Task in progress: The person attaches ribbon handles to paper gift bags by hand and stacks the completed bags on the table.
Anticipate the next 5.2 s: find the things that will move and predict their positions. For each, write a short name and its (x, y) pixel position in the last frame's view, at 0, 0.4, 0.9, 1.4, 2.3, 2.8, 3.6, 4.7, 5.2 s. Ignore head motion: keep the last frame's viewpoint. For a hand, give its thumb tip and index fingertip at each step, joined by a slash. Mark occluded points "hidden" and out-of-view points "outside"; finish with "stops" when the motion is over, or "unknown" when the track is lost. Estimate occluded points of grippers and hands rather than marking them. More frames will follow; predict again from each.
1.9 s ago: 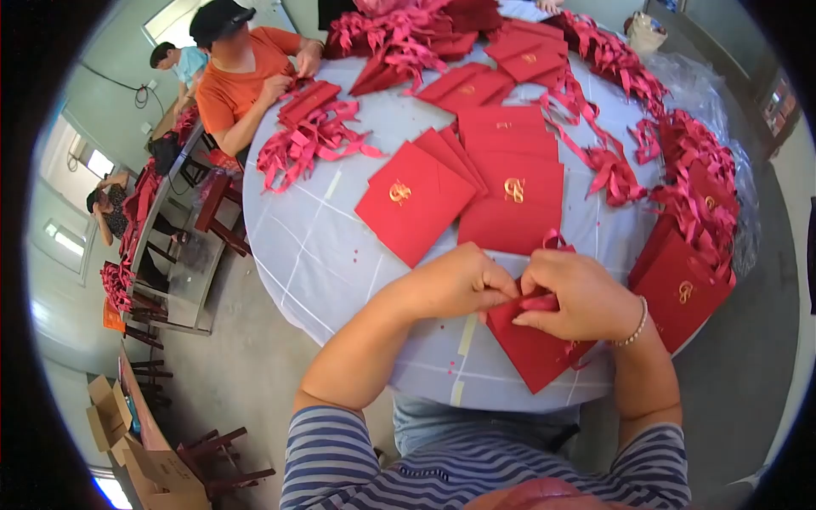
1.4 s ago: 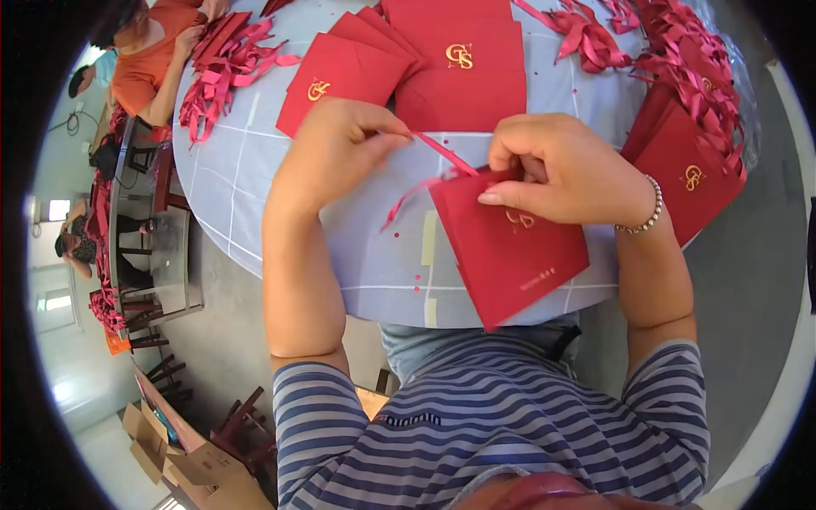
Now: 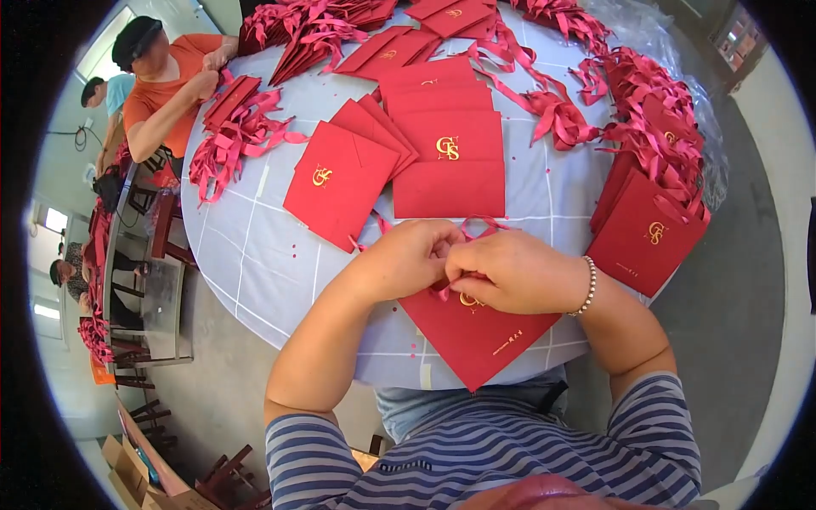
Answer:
red paper gift bag with gold logo: (479, 321) (464, 266) (460, 260) (461, 272) (463, 288) (466, 289) (468, 323) (496, 310) (635, 234)
pink satin ribbon handle: (444, 291) (468, 244) (468, 212) (462, 264) (456, 279) (473, 280) (483, 322) (494, 283) (656, 209)
left hand: (455, 263)/(455, 255) (434, 236)/(440, 217) (434, 216)/(434, 198) (443, 228)/(445, 209) (454, 244)/(456, 221) (454, 255)/(457, 229) (462, 274)/(472, 271) (426, 218)/(424, 195) (443, 243)/(450, 215)
right hand: (461, 289)/(463, 282) (508, 237)/(518, 224) (544, 157)/(534, 149) (474, 228)/(476, 219) (469, 231)/(477, 222) (476, 223)/(475, 211) (484, 262)/(489, 252) (541, 257)/(549, 249) (693, 237)/(698, 237)

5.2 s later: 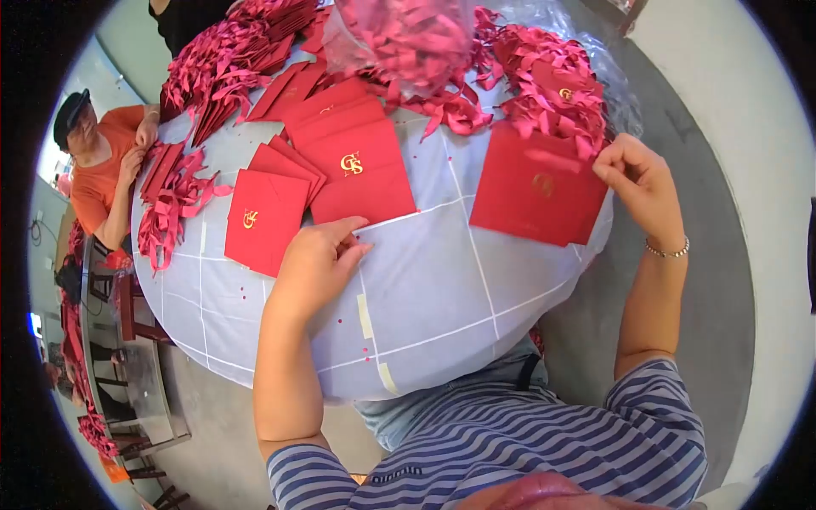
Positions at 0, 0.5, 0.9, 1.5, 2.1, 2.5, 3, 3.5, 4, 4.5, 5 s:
red paper gift bag with gold logo: (538, 189) (537, 199) (528, 204) (552, 151) (563, 87) (562, 110) (561, 122) (568, 115) (571, 94) (570, 118) (565, 112)
pink satin ribbon handle: (552, 159) (553, 165) (545, 169) (569, 117) (575, 60) (574, 85) (570, 93) (576, 86) hidden hidden hidden
stack of red gift bags with ribbon handles: (574, 210) (574, 210) (577, 195) (564, 150) (567, 97) (567, 113) (563, 123) (570, 116) (573, 97) (570, 122) (565, 114)
left hand: (361, 249)/(362, 223) (368, 253)/(365, 225) (471, 242)/(471, 186) (564, 135)/(526, 96) (568, 81)/(541, 43) (569, 115)/(534, 70) (564, 134)/(535, 79) (563, 125)/(531, 66) (570, 112)/(521, 62) (566, 119)/(526, 86) (489, 186)/(479, 163)
right hand: (599, 172)/(603, 171) (581, 189)/(627, 151) (561, 214)/(617, 178) (578, 136)/(602, 113) (581, 76)/(603, 58) (581, 104)/(609, 82) (544, 55)/(549, 56) (542, 38)/(556, 59) (547, 26)/(554, 17) (564, 81)/(569, 54) (566, 105)/(574, 82)

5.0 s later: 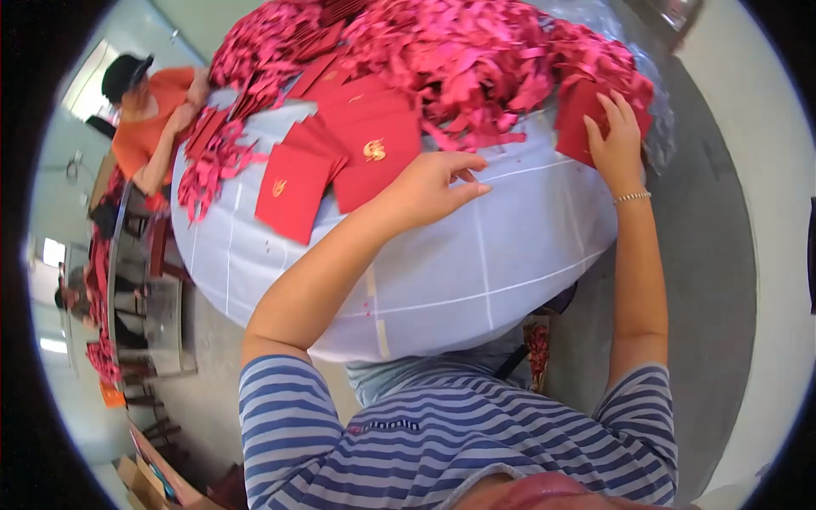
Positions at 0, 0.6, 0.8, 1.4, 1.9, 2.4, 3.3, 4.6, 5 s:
red paper gift bag with gold logo: (292, 193) (298, 188) (298, 187) (273, 169) (361, 154) (380, 180) (386, 225) (396, 227) (397, 228)
left hand: (486, 190)/(484, 167) (292, 208)/(252, 182) (302, 224)/(254, 183) (303, 206)/(238, 156) (416, 231)/(361, 145) (334, 186)/(317, 149) (359, 216)/(345, 183) (365, 211)/(349, 189) (365, 211)/(351, 190)
right hand: (588, 118)/(600, 95) (368, 176)/(352, 149) (382, 172)/(361, 146) (375, 182)/(363, 150) (376, 167)/(382, 136) (405, 169)/(391, 129) (394, 188)/(391, 175) (462, 143)/(467, 125) (450, 138)/(449, 111)

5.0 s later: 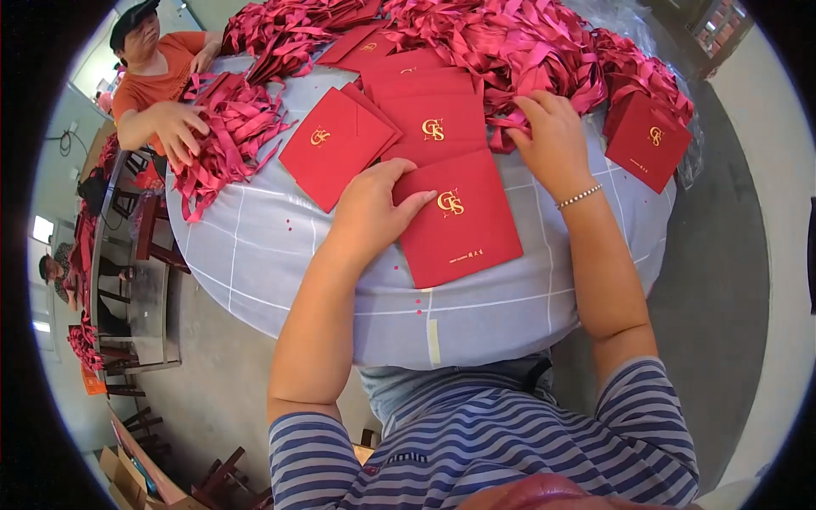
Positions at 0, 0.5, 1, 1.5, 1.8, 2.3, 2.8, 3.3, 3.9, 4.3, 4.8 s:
red paper gift bag with gold logo: (456, 217) (457, 218) (458, 219) (454, 221) (457, 226) (457, 225) (459, 222) (459, 222) (437, 237) (450, 246) (455, 234)
pink satin ribbon handle: hidden (525, 144) (518, 149) (474, 182) (469, 187) (471, 184) (475, 173) (468, 186) hidden hidden hidden
left hand: (427, 193)/(408, 168) (429, 195)/(410, 171) (429, 194)/(410, 169) (422, 198)/(408, 171) (428, 204)/(419, 176) (427, 203)/(420, 173) (428, 205)/(423, 174) (424, 205)/(420, 177) (418, 199)/(415, 172) (428, 203)/(424, 185) (426, 199)/(418, 176)
right hand: (519, 127)/(523, 98) (528, 148)/(530, 143) (504, 123)/(506, 117) (444, 188)/(433, 175) (442, 189)/(438, 181) (444, 186)/(442, 179) (450, 171)/(452, 166) (441, 187)/(445, 183) (436, 192)/(433, 188) (443, 189)/(447, 188) (452, 188)/(459, 183)

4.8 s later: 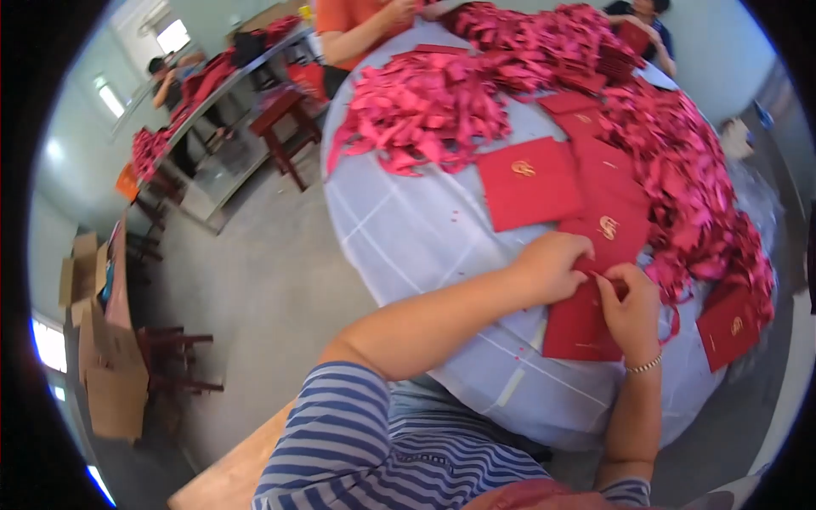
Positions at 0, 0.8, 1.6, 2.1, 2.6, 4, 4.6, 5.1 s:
red paper gift bag with gold logo: (581, 316) (595, 339) (587, 349) (593, 352) (583, 327) stops
pink satin ribbon handle: hidden (612, 347) (609, 355) (622, 291) (587, 283) (605, 303) (591, 302) (591, 296)
left hand: (579, 278)/(585, 257) (594, 304)/(606, 296) (597, 325)/(603, 316) (590, 324)/(602, 311) (563, 287)/(568, 270) (583, 298)/(590, 281) (586, 290)/(584, 278) (588, 283)/(590, 276)
right hand: (602, 282)/(608, 282) (606, 316)/(612, 305) (607, 295)/(606, 300) (649, 238)/(643, 255) (607, 296)/(607, 276) (631, 283)/(627, 281) (614, 289)/(615, 284) (604, 296)/(608, 290)

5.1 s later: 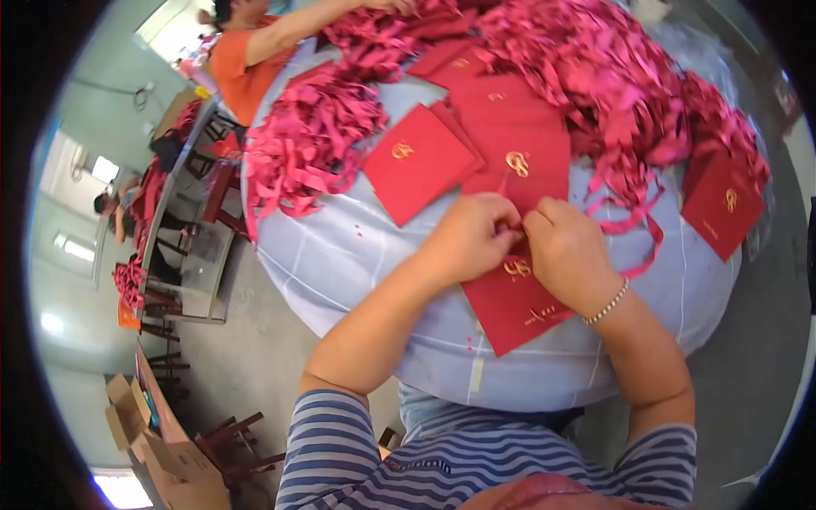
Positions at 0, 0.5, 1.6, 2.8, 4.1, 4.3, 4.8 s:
red paper gift bag with gold logo: (520, 288) (520, 291) (506, 311) (506, 316) (519, 269) (506, 255) (520, 238)
pink satin ribbon handle: (518, 250) (518, 262) (504, 288) (521, 306) (543, 195) (546, 171) (518, 163)
left hand: (514, 235)/(511, 228) (517, 243)/(511, 231) (517, 258)/(529, 243) (498, 262)/(506, 256) (522, 254)/(508, 192) (486, 229)/(474, 202) (482, 212)/(475, 188)
right hand: (534, 244)/(535, 235) (539, 232)/(543, 210) (537, 271)/(540, 252) (546, 267)/(555, 259) (585, 190)/(581, 186) (596, 192)/(593, 196) (589, 336)/(588, 320)

